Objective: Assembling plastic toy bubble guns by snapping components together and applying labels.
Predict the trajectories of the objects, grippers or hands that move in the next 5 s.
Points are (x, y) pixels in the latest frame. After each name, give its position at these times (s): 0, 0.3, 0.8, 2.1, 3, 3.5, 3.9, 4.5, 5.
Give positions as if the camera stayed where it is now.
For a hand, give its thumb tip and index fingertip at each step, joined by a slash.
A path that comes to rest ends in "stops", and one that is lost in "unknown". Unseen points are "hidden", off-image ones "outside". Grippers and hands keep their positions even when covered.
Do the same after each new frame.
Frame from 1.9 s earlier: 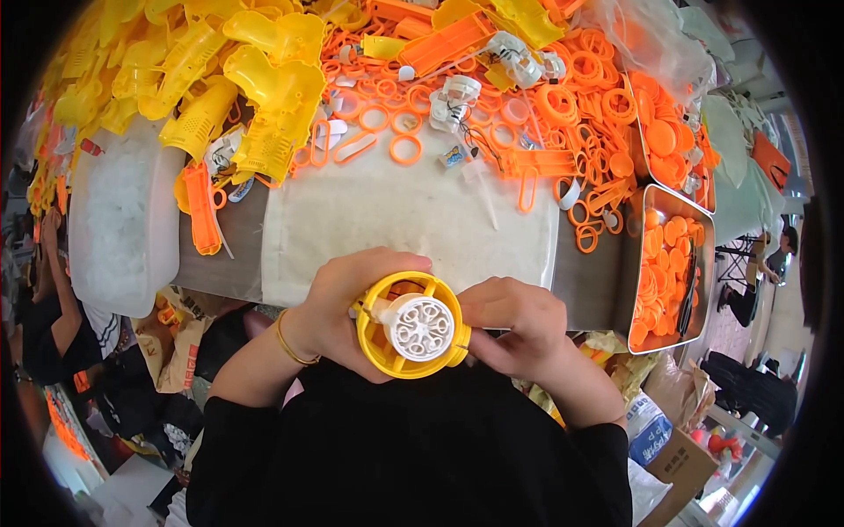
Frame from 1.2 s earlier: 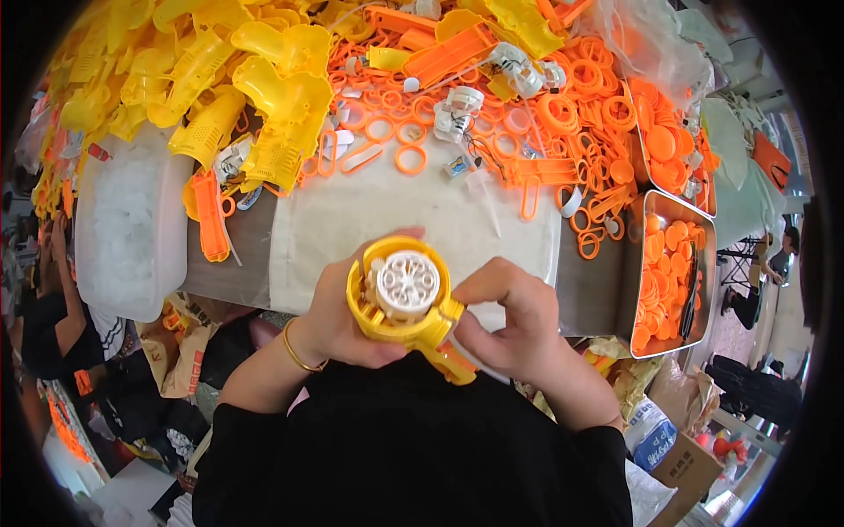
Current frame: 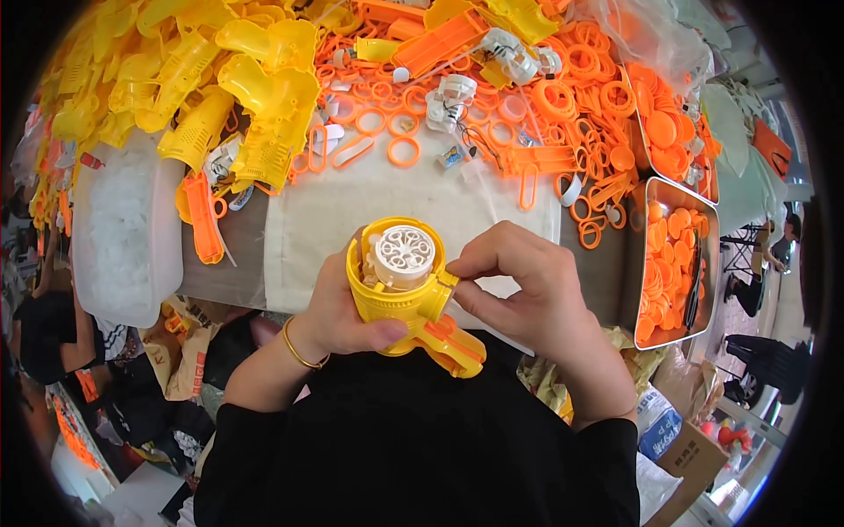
yellow bubble gun body with orange grip insert: (409, 303) (412, 302) (410, 285) (396, 242) (384, 312) stops
yellow vented shell half: (393, 312) (397, 303) (390, 290) (401, 223) (346, 174) (318, 186) stops
white bubble mechanism with tube: (404, 253) (410, 247) (411, 240) (432, 204) (420, 206) (436, 211) stops
left hand: (404, 329)/(410, 237) (414, 320)/(402, 221) (437, 313)/(399, 207) (427, 260)/(396, 167) (365, 203)/(346, 131) (426, 251)/(425, 190) (427, 254)/(427, 190) (418, 259)/(436, 183) (419, 255)/(437, 185)
right hand: (455, 289)/(461, 273) (456, 288)/(464, 274) (440, 299)/(455, 270) (449, 245)/(452, 226) (459, 250)/(457, 245) (457, 259)/(450, 253) (459, 256)/(460, 247) (466, 256)/(467, 253) (468, 258)/(471, 252)

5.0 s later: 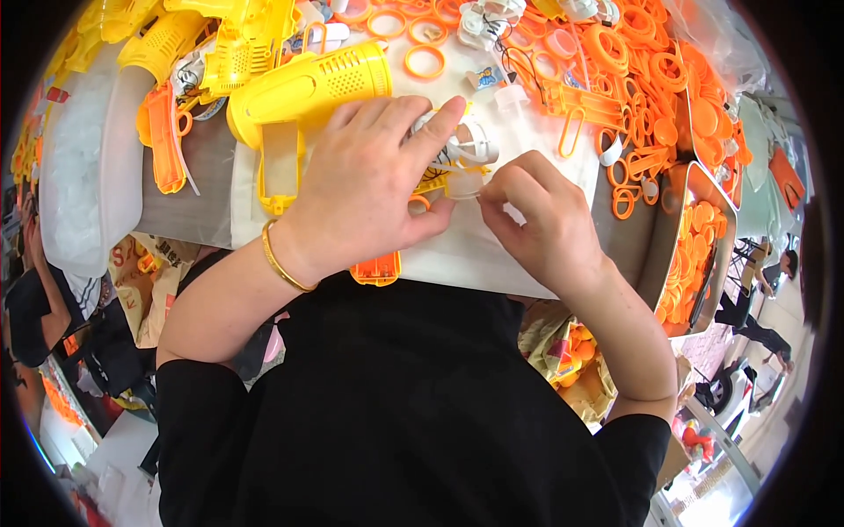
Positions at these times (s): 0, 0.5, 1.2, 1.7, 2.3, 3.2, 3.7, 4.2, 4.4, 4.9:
yellow bubble gun body with orange grip insert: (378, 261) (378, 261) (384, 191) (378, 173) (365, 167) (376, 185) (391, 190) (368, 214) stops
white bubble mechanism with tube: (463, 142) (464, 143) (442, 137) (443, 134) (443, 128) (447, 146) (449, 145) (459, 150) (459, 149) (451, 148)
left hand: (427, 192)/(466, 107) (427, 193)/(466, 107) (417, 219)/(407, 135) (422, 193)/(406, 118) (403, 179)/(405, 102) (388, 187)/(414, 135) (414, 187)/(416, 151) (434, 194)/(432, 146) (437, 194)/(441, 143) (421, 204)/(428, 138)
right hand: (487, 203)/(495, 197) (491, 204)/(490, 194) (471, 152)/(458, 123) (476, 141)/(463, 115) (479, 139)/(457, 114) (489, 177)/(474, 147) (476, 210)/(473, 202) (480, 214)/(467, 203) (478, 218)/(462, 200) (523, 187)/(526, 165)

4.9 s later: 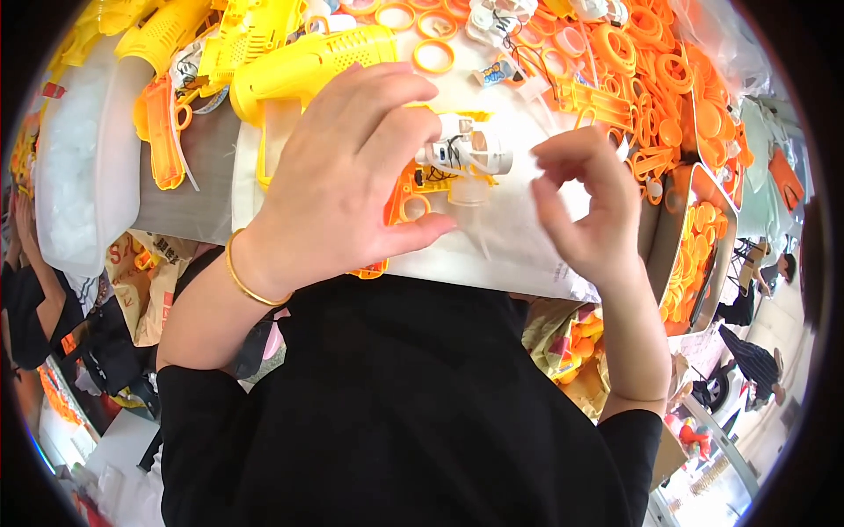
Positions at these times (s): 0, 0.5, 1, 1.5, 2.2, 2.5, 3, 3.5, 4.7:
yellow bubble gun body with orange grip insert: (401, 200) (401, 200) (401, 200) (401, 200) (401, 200) (401, 200) (401, 200) (395, 195) (351, 170)
yellow vented shell half: (306, 69) (306, 69) (306, 69) (306, 69) (347, 101) (422, 159) (421, 157) (426, 155) (311, 157)
white bubble mechanism with tube: (464, 145) (472, 150) (470, 147) (461, 141) hidden hidden hidden hidden (307, 49)
left hand: (431, 201)/(442, 134) (436, 198)/(457, 132) (433, 194)/(458, 133) (392, 164)/(389, 68) (295, 153)/(275, 48) (375, 196)/(378, 112) (378, 191)/(371, 111) (418, 199)/(377, 129) (328, 223)/(350, 121)
right hand: (534, 186)/(538, 164) (499, 219)/(497, 213) (501, 216)/(501, 213) (536, 163)/(535, 151) (456, 129)/(425, 27) (493, 193)/(476, 116) (488, 183)/(472, 111) (487, 185)/(469, 120) (448, 312)/(454, 220)

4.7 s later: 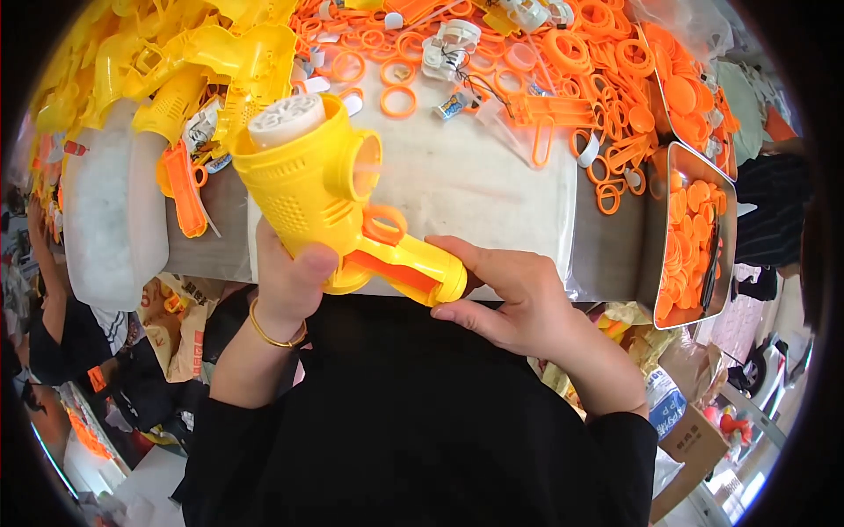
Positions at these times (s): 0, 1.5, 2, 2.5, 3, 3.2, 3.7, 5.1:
yellow bubble gun body with orange grip insert: (336, 211) (327, 220) (330, 200) (380, 230) (350, 226) (339, 212) (359, 177) (390, 262)
yellow vented shell half: (303, 204) (293, 235) (297, 197) (368, 270) (331, 245) (315, 226) (339, 175) (379, 295)
white bubble mechanism with tube: (286, 121) (268, 153) (265, 114) (376, 215) (306, 192) (281, 175) (314, 96) (396, 247)
left hand: (314, 252)/(334, 170) (309, 265)/(312, 149) (298, 243)/(343, 143) (395, 294)/(368, 169) (346, 268)/(327, 133) (323, 248)/(316, 125) (372, 241)/(367, 148) (384, 314)/(384, 203)
right hand: (433, 321)/(429, 241) (446, 316)/(439, 209) (451, 319)/(444, 206) (407, 288)/(417, 202) (426, 317)/(426, 226) (420, 279)/(415, 219) (431, 231)/(426, 190) (410, 318)/(384, 190)

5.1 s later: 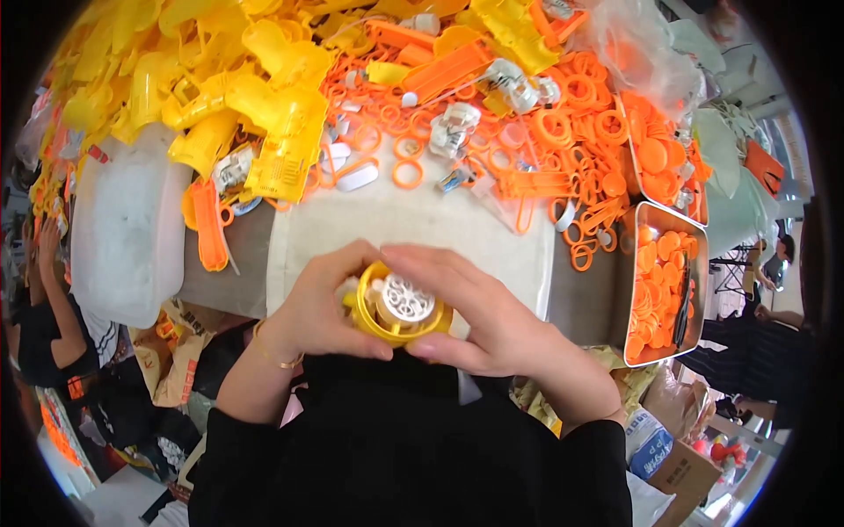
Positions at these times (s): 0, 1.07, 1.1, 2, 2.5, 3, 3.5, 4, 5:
yellow bubble gun body with orange grip insert: (398, 310) (343, 299) (342, 298) (434, 319) (426, 313) (397, 325) (375, 279) (364, 251) (337, 287)
yellow vented shell half: (389, 336) (336, 303) (336, 302) (422, 313) (416, 313) (383, 324) (357, 277) (348, 249) (317, 278)
white bubble mechanism with tube: (406, 298) (341, 248) (341, 247) hidden hidden (405, 257) (372, 222) (359, 196) hidden
wide orange nozzle ring: hidden (475, 255) (478, 254) (461, 276) (437, 244) (403, 262) (371, 228) (358, 202) (307, 212)
thin orange ring: (407, 173) (407, 173) (407, 173) (407, 173) (407, 173) (407, 173) (420, 176) (449, 270) (342, 240)
left hand: (392, 352)/(395, 261) (348, 299)/(353, 221) (345, 296)/(352, 224) (458, 318)/(450, 200) (417, 277)/(425, 201) (394, 296)/(405, 234) (412, 302)/(360, 183) (399, 265)/(350, 167) (333, 254)/(302, 200)
right hand: (416, 354)/(401, 252) (482, 283)/(480, 230) (479, 281)/(476, 228) (486, 308)/(448, 263) (425, 298)/(455, 232) (453, 252)/(461, 231) (426, 197)/(430, 185) (470, 260)/(461, 245) (409, 219)/(402, 211)

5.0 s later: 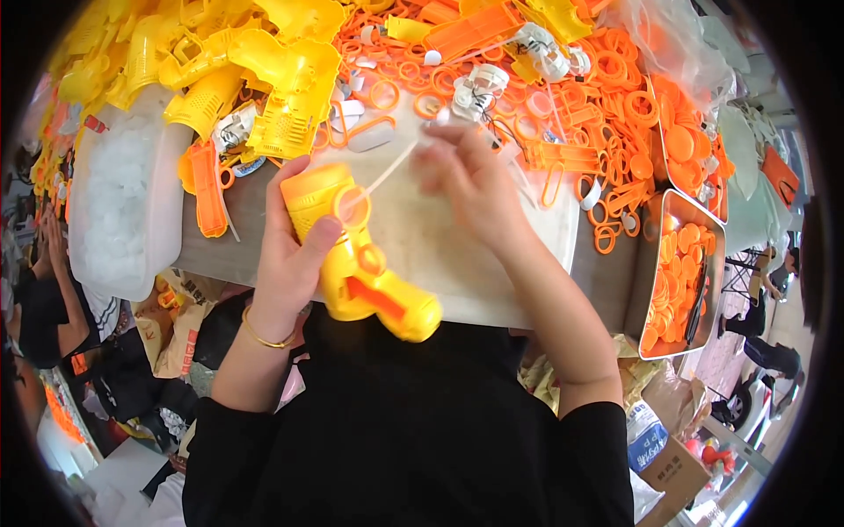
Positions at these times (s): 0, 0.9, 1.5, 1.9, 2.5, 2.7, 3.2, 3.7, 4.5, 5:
yellow bubble gun body with orange grip insert: (346, 257) (465, 241) (483, 249) (482, 256) (481, 236) (485, 257) (468, 258) (456, 262) (455, 251) (440, 249)
yellow vented shell half: (323, 248) (457, 261) (425, 214) (469, 274) (475, 260) (483, 280) hidden hidden hidden hidden
wide orange nozzle ring: (314, 175) (406, 186) (421, 190) (427, 178) hidden hidden hidden (361, 276) hidden hidden
thin orange ring: (352, 206) (420, 197) (471, 192) hidden hidden hidden hidden (408, 293) hidden hidden
small orange cap: hidden hidden (541, 274) (544, 252) (566, 243) (556, 247) (525, 287) (495, 321) (489, 323) (479, 321)
large orange cap: hidden hidden hidden hidden (680, 143) (664, 179) (590, 207) (494, 242) stops
left hand: (342, 221)/(309, 163) (475, 275)/(494, 219) (516, 301)/(551, 240) (502, 305)/(517, 231) (482, 288)/(474, 184) (487, 302)/(497, 207) (496, 310)/(517, 251) (471, 274)/(501, 207) (425, 279)/(433, 195) (425, 282)/(411, 184)
right hand: (426, 186)/(417, 178) (662, 227)/(665, 222) (577, 281)/(568, 245) (533, 225)/(501, 207) (665, 157)/(663, 145) (671, 162)/(665, 149) (476, 232)/(473, 173) (589, 170)/(590, 161) (598, 138)/(592, 114) (450, 187)/(442, 147)

